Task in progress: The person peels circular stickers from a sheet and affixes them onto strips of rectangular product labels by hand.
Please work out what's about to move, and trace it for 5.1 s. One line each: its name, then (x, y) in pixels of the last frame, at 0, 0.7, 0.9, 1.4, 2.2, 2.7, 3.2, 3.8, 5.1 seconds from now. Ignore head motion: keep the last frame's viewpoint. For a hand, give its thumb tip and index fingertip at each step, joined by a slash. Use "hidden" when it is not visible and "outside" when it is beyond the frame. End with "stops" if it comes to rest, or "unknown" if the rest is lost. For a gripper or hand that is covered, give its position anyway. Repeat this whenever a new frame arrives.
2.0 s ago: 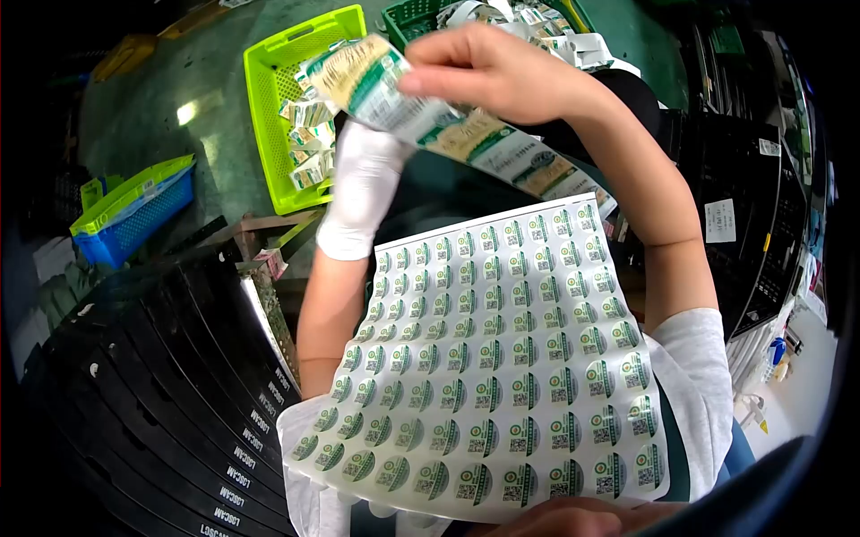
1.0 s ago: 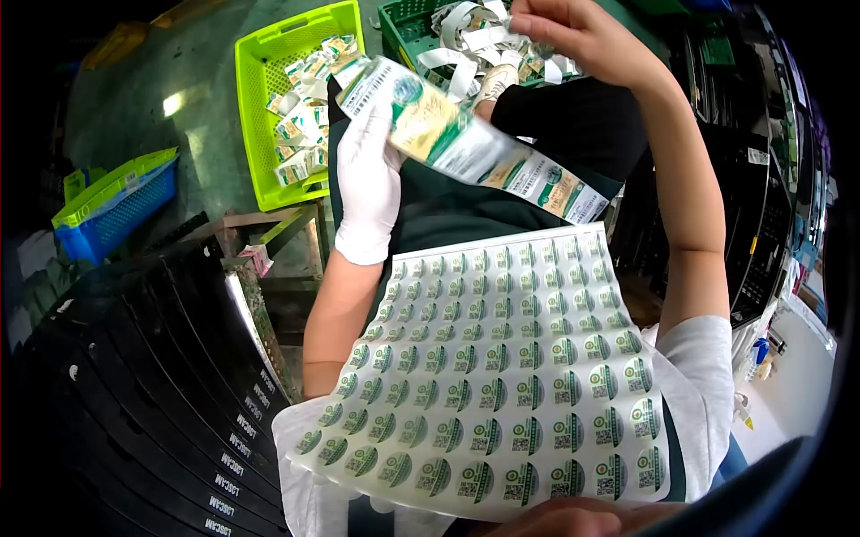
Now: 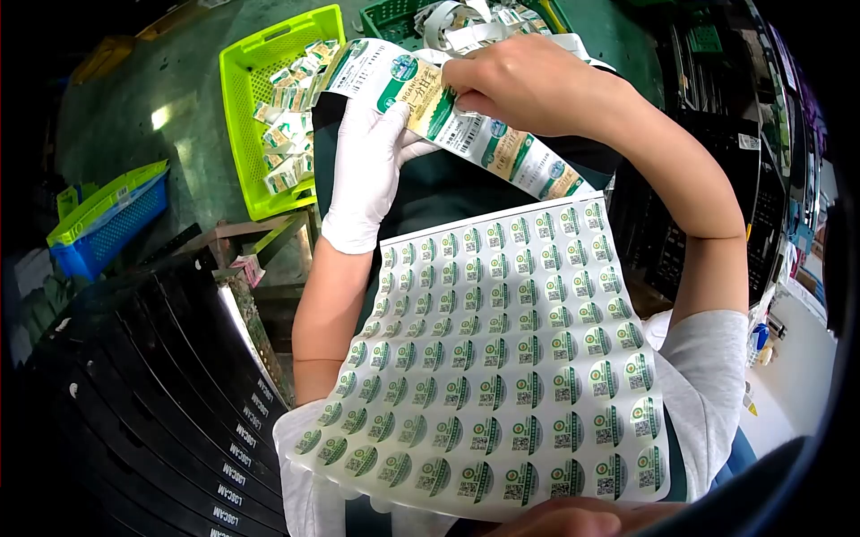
strip of rectangular product labels: (443, 117) (456, 115) (455, 119) (453, 124) (459, 116) (462, 121) (464, 105) (465, 112) (333, 158)
sheet of round green stickers: (486, 356) (486, 356) (486, 356) (486, 356) (486, 356) (486, 356) (486, 356) (486, 356) (488, 107)
left hand: (402, 102)/(402, 69) (440, 115)/(458, 98) (404, 99)/(419, 81) (388, 97)/(394, 75) (423, 100)/(436, 89) (406, 98)/(421, 73) (416, 93)/(429, 81) (414, 97)/(431, 82) (210, 91)/outside
right hand: (467, 102)/(467, 84) (437, 77)/(459, 71) (481, 54)/(484, 39) (465, 80)/(463, 53) (488, 96)/(461, 73) (456, 81)/(444, 64) (499, 80)/(468, 25) (481, 70)/(466, 22) (622, 97)/(609, 77)

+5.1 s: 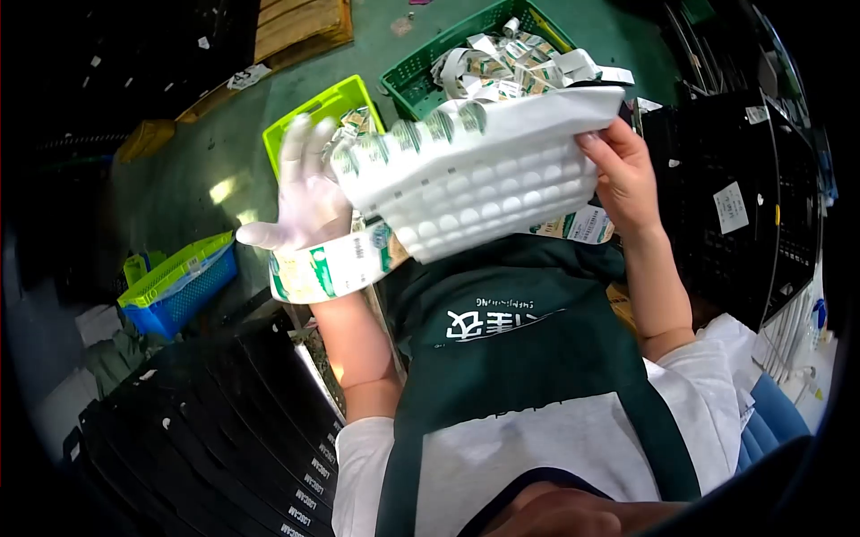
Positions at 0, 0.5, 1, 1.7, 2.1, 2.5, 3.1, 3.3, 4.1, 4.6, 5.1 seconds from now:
strip of rectangular product labels: (343, 264) (384, 268) (408, 251) (384, 268) (482, 226) (386, 303) (402, 226) (418, 212) (425, 213) (438, 198) (456, 191)
sheet of round green stickers: (481, 172) (478, 192) (516, 202) (504, 205) (564, 294) (562, 371) stops
bunch of round green stickers: (410, 138) (455, 142) (461, 123) (471, 98) (558, 51) (436, 167) (489, 158) (464, 160) hidden hidden hidden
left hand: (252, 236)/(308, 129) (427, 163)/(426, 153) (456, 153)/(461, 145) (441, 179)/(443, 173) (451, 326)/(454, 320) (348, 167)/(364, 138) (406, 227)/(395, 169) (406, 207)/(393, 180) (391, 191)/(399, 178) (410, 207)/(408, 165) (426, 178)/(425, 159)
right hand: (583, 136)/(568, 118) (517, 158)/(504, 103) (448, 159)/(472, 136) (499, 153)/(477, 104) (574, 83)/outside (473, 238)/(438, 172) (500, 209)/(487, 165) (471, 204)/(467, 162) (431, 205)/(450, 195) (397, 172)/(421, 163) (469, 178)/(475, 170)

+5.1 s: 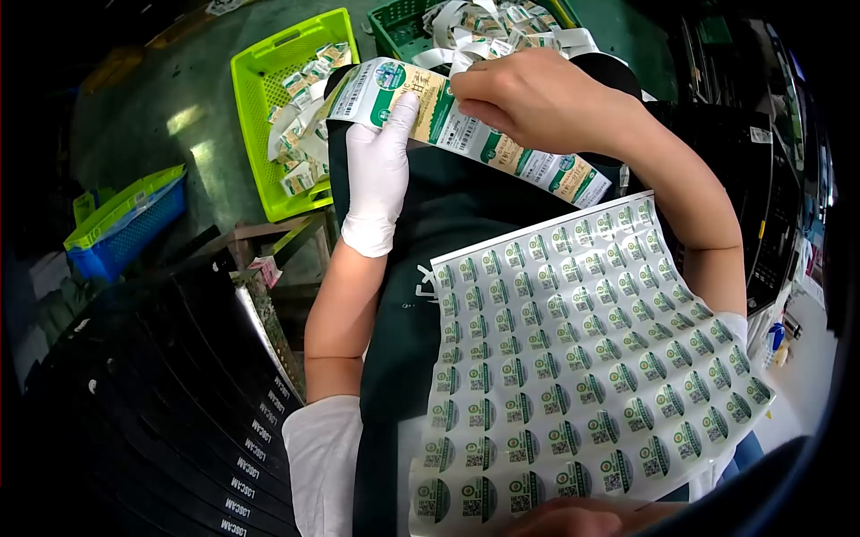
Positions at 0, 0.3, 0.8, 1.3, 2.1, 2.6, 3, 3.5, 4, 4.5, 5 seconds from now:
strip of rectangular product labels: (450, 121) (447, 124) (447, 127) (450, 142) (458, 119) (464, 126) (454, 113) (469, 120) (456, 110) (465, 105) (459, 114)
left hand: (414, 98)/(415, 78) (426, 110)/(423, 89) (437, 118)/(427, 91) (432, 119)/(428, 90) (434, 119)/(441, 99) (442, 120)/(452, 103) (480, 134)/(484, 108) (438, 110)/(463, 106) (481, 130)/(486, 107) (437, 97)/(447, 80) (361, 105)/(375, 79)
right hand: (471, 107)/(479, 100) (470, 105)/(473, 95) (464, 111)/(474, 98) (450, 111)/(464, 99) (489, 87)/(468, 70) (485, 68)/(461, 46) (430, 62)/(434, 54) (499, 88)/(452, 75) (447, 64)/(446, 52) (492, 80)/(453, 46) (525, 55)/(505, 26)

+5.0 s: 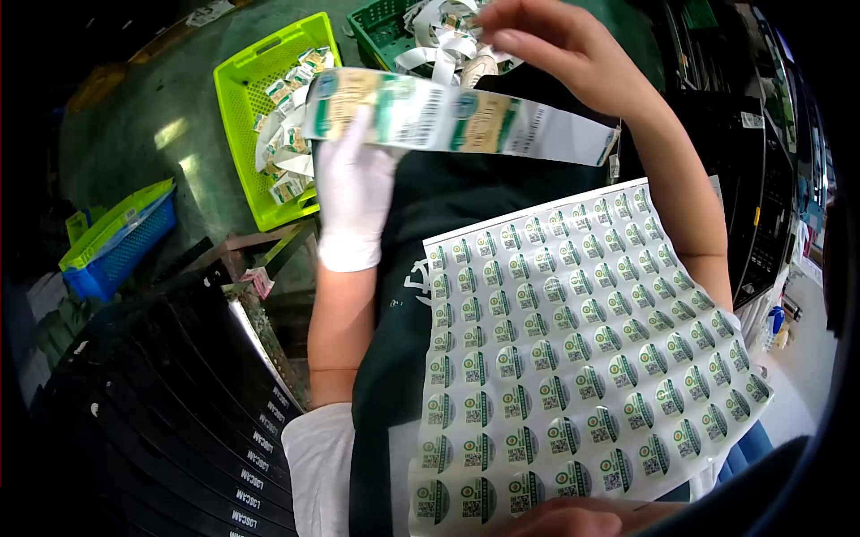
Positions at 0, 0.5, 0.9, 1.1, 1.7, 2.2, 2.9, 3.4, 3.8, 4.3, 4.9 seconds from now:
strip of rectangular product labels: (443, 118) (360, 190) (292, 209) (292, 294) (615, 189) (375, 248) (349, 283) (352, 277) (343, 255) (333, 252) (503, 205)
sheet of round green stickers: (571, 356) (571, 356) (531, 182) (509, 168) (481, 143) (504, 175) (477, 167) (478, 163) (473, 190) (449, 187) (520, 372)
bunch of round green stickers: hidden hidden hidden hidden hidden hidden (543, 138) (538, 125) (526, 138) (591, 56) (606, 48)
left hand: (342, 115)/(356, 87) (177, 213)/(115, 216) (188, 200)/(99, 202) (138, 266)/(147, 109) (477, 130)/(480, 92) (419, 104)/(443, 98) (419, 143)/(392, 77) (396, 128)/(388, 123) (408, 115)/(407, 114) (379, 117)/(379, 117) (401, 535)/(440, 461)
right hand: (508, 55)/(487, 26) (729, 407)/(689, 420) (684, 155)/(658, 119) (659, 135)/(637, 101) (594, 156)/(609, 115) (649, 170)/(639, 150) (611, 161)/(601, 115) (593, 139)/(591, 157) (564, 128)/(581, 120) (597, 90)/(593, 84) (613, 93)/(617, 22)

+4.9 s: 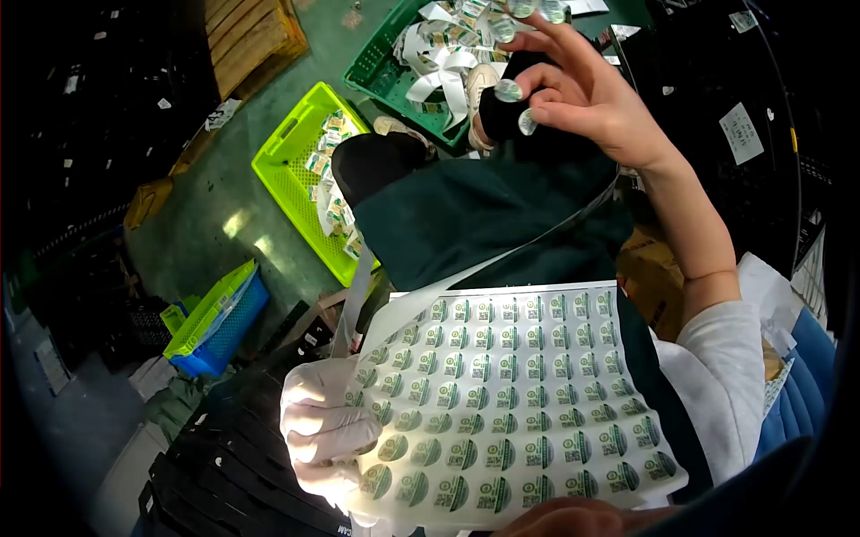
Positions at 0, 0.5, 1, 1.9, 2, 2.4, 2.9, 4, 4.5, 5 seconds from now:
strip of rectangular product labels: (430, 289) (351, 279) (361, 228) (488, 102) (494, 78) (441, 160) (412, 218) hidden hidden (418, 142)
bunch of round green stickers: (513, 60) (387, 192) (435, 156) hidden hidden hidden (540, 208) hidden hidden hidden
left hand: (370, 509)/(363, 463) (268, 154)/(242, 128) (300, 192)/(262, 156) (466, 120)/(436, 66) (438, 76)/(424, 53) (367, 138)/(363, 119) (223, 197)/(230, 177) unknown
right hand: (538, 109)/(515, 19) (432, 243)/(401, 197) (467, 203)/(440, 159) (571, 118)/(549, 88) (580, 106)/(560, 74) (533, 185)/(529, 145) (551, 270)/(546, 222) unknown

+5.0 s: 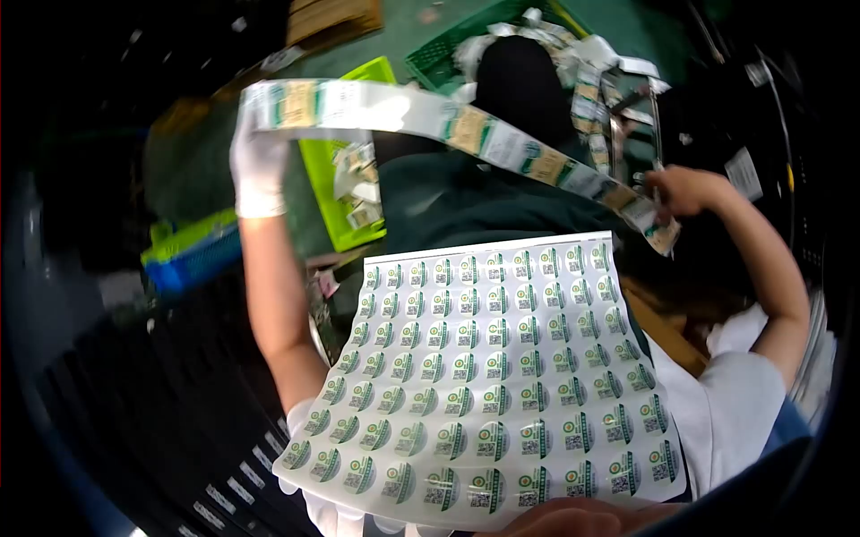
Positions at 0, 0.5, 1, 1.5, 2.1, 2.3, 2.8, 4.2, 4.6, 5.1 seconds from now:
strip of rectangular product labels: (450, 124) (481, 135) (485, 129) (495, 108) (480, 152) (484, 154) (487, 148) (491, 141) (503, 129) (504, 135)
left hand: (247, 110)/(265, 92) (424, 119)/(407, 88) (419, 106)/(442, 88) (442, 82)/(453, 72) (424, 108)/(433, 95) (428, 115)/(435, 103) (439, 135)/(442, 115) (421, 122)/(430, 102) (471, 126)/(490, 123) (470, 132)/(482, 113)
right hand: (662, 224)/(653, 193) (546, 94)/(553, 82) (496, 86)/(501, 99) (517, 73)/(529, 90) (458, 119)/(466, 117) (453, 121)/(487, 115) (424, 97)/(444, 98) (483, 105)/(497, 91) (490, 72)/(483, 55) (474, 64)/(468, 27)

